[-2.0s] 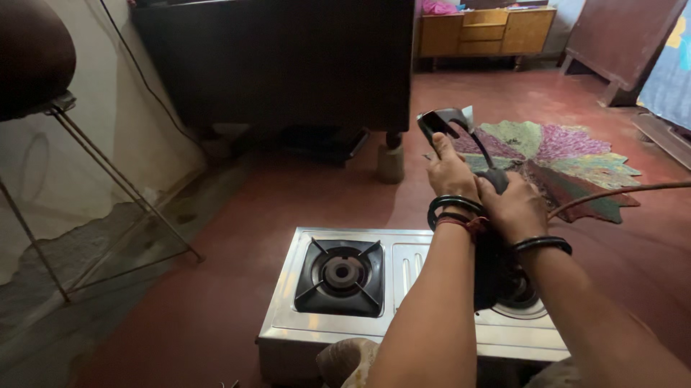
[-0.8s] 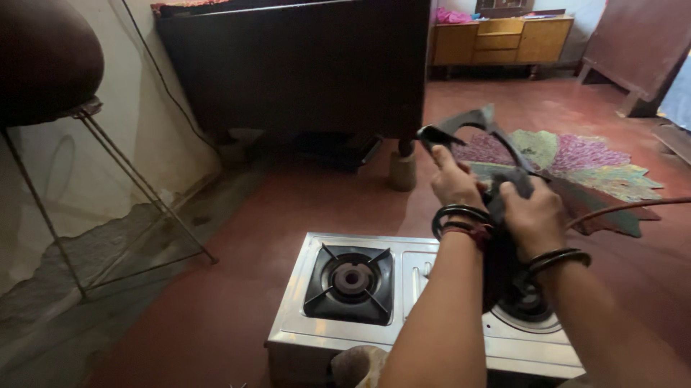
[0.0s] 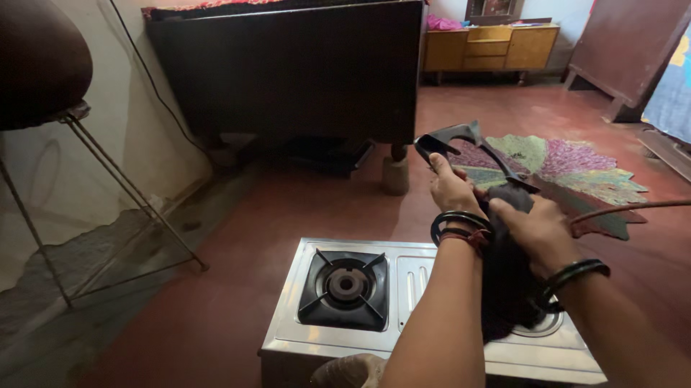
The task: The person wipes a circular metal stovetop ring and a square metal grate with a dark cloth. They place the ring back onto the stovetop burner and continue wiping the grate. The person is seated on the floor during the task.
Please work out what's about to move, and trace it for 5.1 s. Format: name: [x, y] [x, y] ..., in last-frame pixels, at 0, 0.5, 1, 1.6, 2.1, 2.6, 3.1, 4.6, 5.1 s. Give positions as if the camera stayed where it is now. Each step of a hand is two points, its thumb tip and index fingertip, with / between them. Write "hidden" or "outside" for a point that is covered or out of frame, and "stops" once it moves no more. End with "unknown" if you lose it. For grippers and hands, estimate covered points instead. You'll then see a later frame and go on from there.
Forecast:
square black metal grate: [475, 167] [485, 164] [462, 165] [472, 165] [479, 152] [468, 152] [476, 147] [469, 163] [470, 162]
dark patterned cloth: [510, 264] [515, 245] [506, 281] [512, 279] [510, 257] [501, 260] [500, 249] [516, 260] [492, 273]
left hand: [429, 154]/[460, 175] [441, 153]/[471, 174] [406, 159]/[438, 171] [413, 158]/[446, 173] [449, 145]/[478, 172] [450, 138]/[471, 164] [448, 150]/[463, 151] [422, 147]/[462, 190] [418, 152]/[459, 187]
right hand: [494, 203]/[501, 203] [513, 189]/[505, 195] [497, 206]/[492, 218] [508, 201]/[499, 210] [495, 193]/[526, 194] [492, 202]/[511, 200] [515, 180]/[513, 183] [507, 198]/[522, 184] [479, 211]/[495, 193]

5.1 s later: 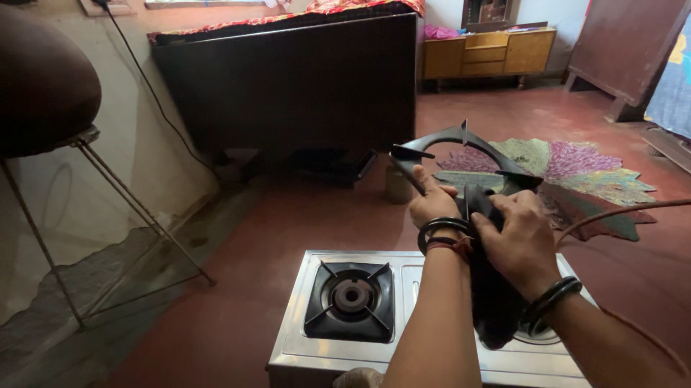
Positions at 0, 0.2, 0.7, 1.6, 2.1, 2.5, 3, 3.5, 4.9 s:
square black metal grate: [464, 170] [462, 171] [467, 170] [466, 178] [481, 161] [459, 179] [453, 182] [450, 178] [459, 179]
dark patterned cloth: [492, 278] [497, 280] [514, 267] [532, 266] [511, 254] [505, 271] [505, 284] [500, 285] [510, 277]
left hand: [413, 162]/[456, 194] [415, 160]/[456, 196] [417, 157]/[457, 197] [429, 154]/[456, 196] [431, 164]/[439, 170] [405, 176]/[436, 187] [412, 174]/[438, 184] [416, 172]/[438, 181] [426, 165]/[447, 181]
right hand: [477, 217]/[491, 199] [485, 212]/[500, 193] [498, 209]/[507, 197] [528, 211]/[524, 198] [517, 199]/[522, 189] [492, 222]/[498, 205] [488, 221]/[498, 203] [479, 226]/[493, 205] [491, 216]/[499, 203]

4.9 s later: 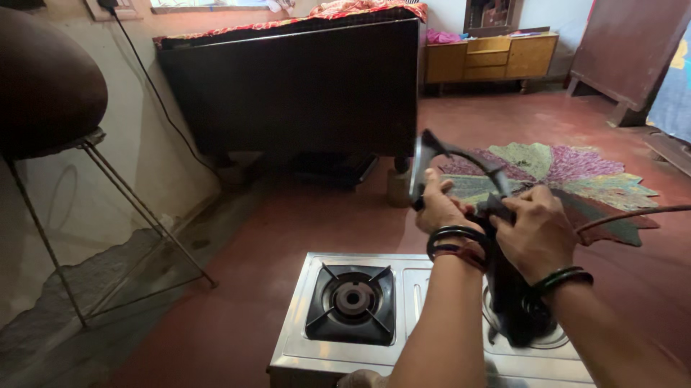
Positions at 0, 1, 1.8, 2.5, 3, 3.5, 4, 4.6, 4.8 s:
square black metal grate: [461, 181] [458, 161] [461, 169] [447, 169] [464, 167] [466, 171] [464, 160] [462, 167] [458, 163]
dark patterned cloth: [512, 280] [491, 267] [498, 260] [505, 280] [499, 260] [506, 262] [501, 265] [507, 266] [502, 254]
left hand: [428, 167]/[449, 183] [416, 159]/[434, 173] [421, 165]/[440, 177] [403, 167]/[425, 178] [423, 163]/[440, 178] [420, 166]/[438, 181] [469, 156]/[469, 162] [493, 171]/[480, 195] [455, 169]/[483, 191]
right hand: [493, 219]/[501, 206] [470, 206]/[500, 194] [495, 215]/[500, 197] [499, 229]/[499, 220] [504, 213]/[499, 205] [500, 216]/[499, 204] [490, 215]/[504, 201] [494, 209]/[508, 192] [489, 201]/[500, 189]

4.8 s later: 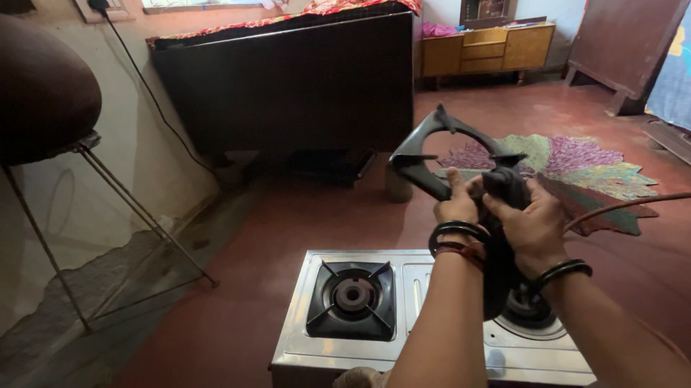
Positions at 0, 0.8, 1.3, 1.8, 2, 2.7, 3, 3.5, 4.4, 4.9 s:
square black metal grate: [453, 158] [433, 168] [452, 158] [460, 153] [470, 159] [450, 177] [448, 179] [449, 175] [448, 175] [447, 169]
dark patterned cloth: [499, 248] [489, 276] [503, 241] [501, 254] [508, 248] [491, 274] [517, 271] [495, 273] [520, 259] [484, 274]
left hand: [451, 165]/[480, 186] [431, 166]/[454, 179] [451, 161]/[464, 184] [459, 161]/[449, 188] [465, 163]/[462, 186] [454, 192]/[417, 208] [454, 192]/[417, 206] [456, 189]/[421, 201] [459, 188]/[418, 194] [456, 183]/[414, 194]
right hand: [485, 195]/[496, 183] [491, 218]/[482, 192] [511, 200]/[508, 180] [505, 200]/[510, 181] [511, 204]/[515, 184] [479, 214]/[487, 194] [499, 205]/[508, 194] [482, 207]/[495, 191] [517, 207]/[519, 191] [464, 219]/[472, 199]

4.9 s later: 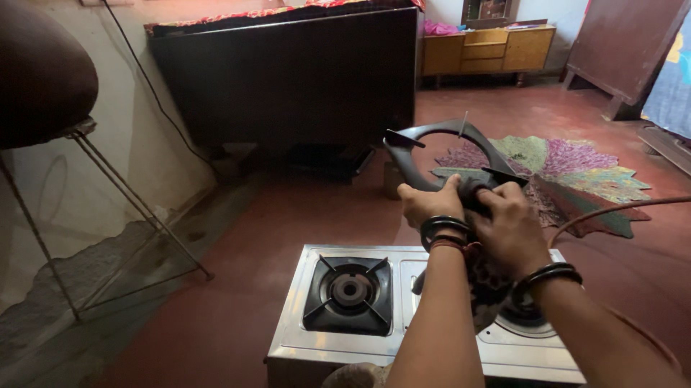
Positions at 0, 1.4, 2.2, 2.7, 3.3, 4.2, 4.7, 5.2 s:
square black metal grate: [451, 164] [463, 150] [451, 156] [440, 149] [458, 154] [491, 136] [448, 155] [425, 177]
dark patterned cloth: [486, 269] [504, 250] [501, 257] [494, 257] [504, 270] [512, 251] [497, 262] [497, 280]
left hand: [460, 179]/[418, 188] [470, 172]/[457, 167] [479, 185]/[476, 183] [467, 178]/[463, 174] [482, 190]/[481, 186] [491, 187]/[488, 182] [426, 163]/[460, 185] [396, 182]/[436, 198]
right hand: [468, 215]/[476, 195] [494, 200]/[500, 186] [491, 198]/[499, 185] [485, 205]/[490, 190] [498, 201]/[497, 188] [502, 193]/[519, 192] [476, 202]/[487, 191] [478, 213]/[485, 196]

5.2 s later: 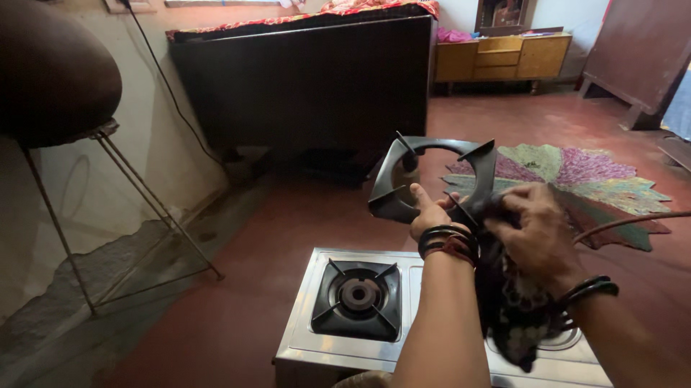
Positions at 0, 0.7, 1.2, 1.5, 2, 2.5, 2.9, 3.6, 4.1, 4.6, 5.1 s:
square black metal grate: [435, 181] [451, 170] [455, 170] [453, 167] [459, 166] [456, 169] [453, 168] [471, 173] [457, 170] [456, 171] [468, 167]
dark patterned cloth: [507, 287] [503, 275] [498, 283] [498, 266] [508, 255] [499, 277] [497, 273] [522, 264] [499, 287] [502, 285] [502, 270]
left hand: [405, 186]/[445, 202] [438, 168]/[460, 203] [442, 162]/[463, 204] [441, 161]/[464, 203] [438, 162]/[465, 201] [448, 165]/[464, 206] [439, 164]/[463, 204] [463, 160]/[476, 206] [447, 165]/[461, 205] [442, 166]/[463, 205] [456, 169]/[464, 201]
right hand: [489, 219]/[496, 201] [489, 215]/[499, 193] [482, 222]/[491, 205] [496, 216]/[510, 195] [514, 197]/[524, 181] [496, 210]/[507, 194] [496, 215]/[503, 202] [526, 204]/[535, 189] [487, 218]/[496, 203] [488, 220]/[496, 207] [496, 211]/[508, 193]

